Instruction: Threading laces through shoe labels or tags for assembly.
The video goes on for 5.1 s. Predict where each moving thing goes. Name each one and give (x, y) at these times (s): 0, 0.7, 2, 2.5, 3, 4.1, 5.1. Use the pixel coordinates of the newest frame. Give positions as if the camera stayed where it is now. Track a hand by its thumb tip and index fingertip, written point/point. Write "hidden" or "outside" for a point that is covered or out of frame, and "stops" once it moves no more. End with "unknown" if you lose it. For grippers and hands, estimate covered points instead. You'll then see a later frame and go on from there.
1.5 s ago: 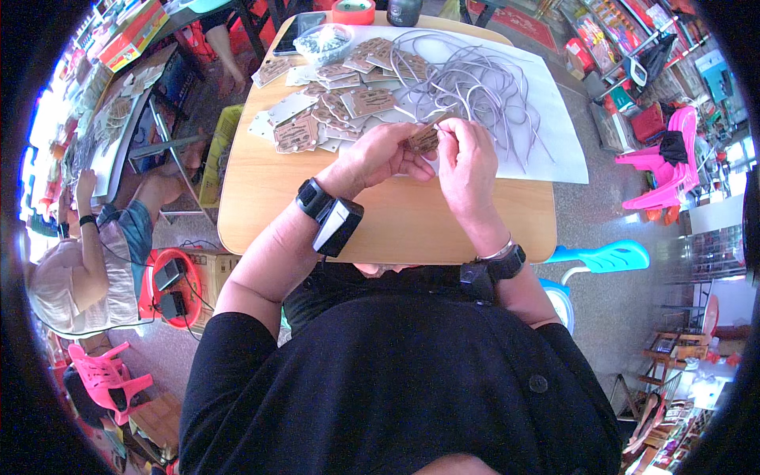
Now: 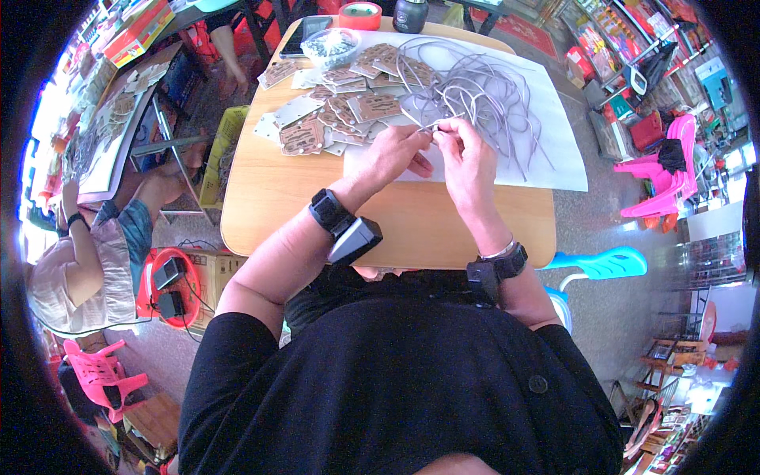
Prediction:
stack of brown cardboard tags: (427, 135) (433, 133) (435, 135) (434, 152) (447, 138) (410, 148) (408, 150)
light grey shoelace: (432, 125) (438, 124) (426, 141) (430, 150) (451, 104) (437, 125) (443, 116)
left hand: (427, 134)/(427, 149) (428, 138)/(436, 124) (428, 127)/(432, 145) (435, 143)/(434, 153) (436, 134)/(445, 117) (413, 111)/(422, 126) (411, 112)/(422, 129)
right hand: (441, 134)/(445, 127) (442, 137)/(448, 132) (450, 135)/(458, 126) (441, 152)/(443, 137) (462, 112)/(464, 120) (455, 110)/(443, 119) (435, 126)/(434, 104)

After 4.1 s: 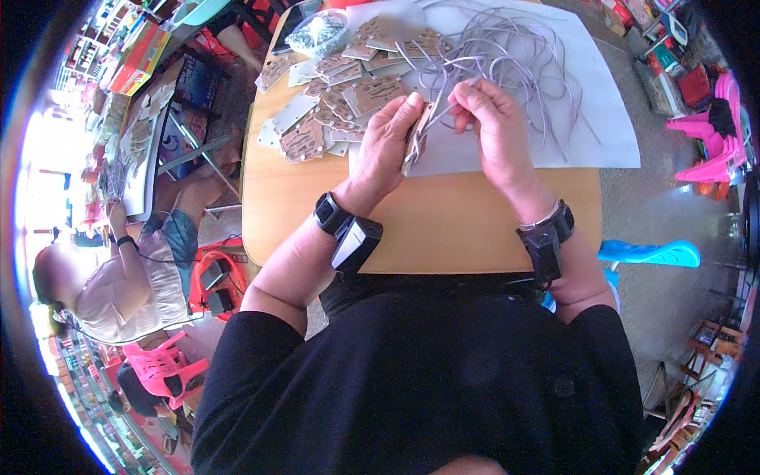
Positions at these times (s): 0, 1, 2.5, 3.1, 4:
stack of brown cardboard tags: (418, 138) (415, 141) (414, 150) (406, 131) (433, 110)
light grey shoelace: (442, 109) (447, 97) (483, 96) (507, 62) hidden
left hand: (414, 93)/(429, 109) (411, 95)/(430, 113) (423, 116)/(421, 125) (400, 100)/(410, 107) (399, 89)/(426, 96)
right hand: (461, 87)/(450, 100) (438, 112)/(435, 83) (527, 57)/(510, 65) (522, 59)/(517, 67) (456, 113)/(448, 93)

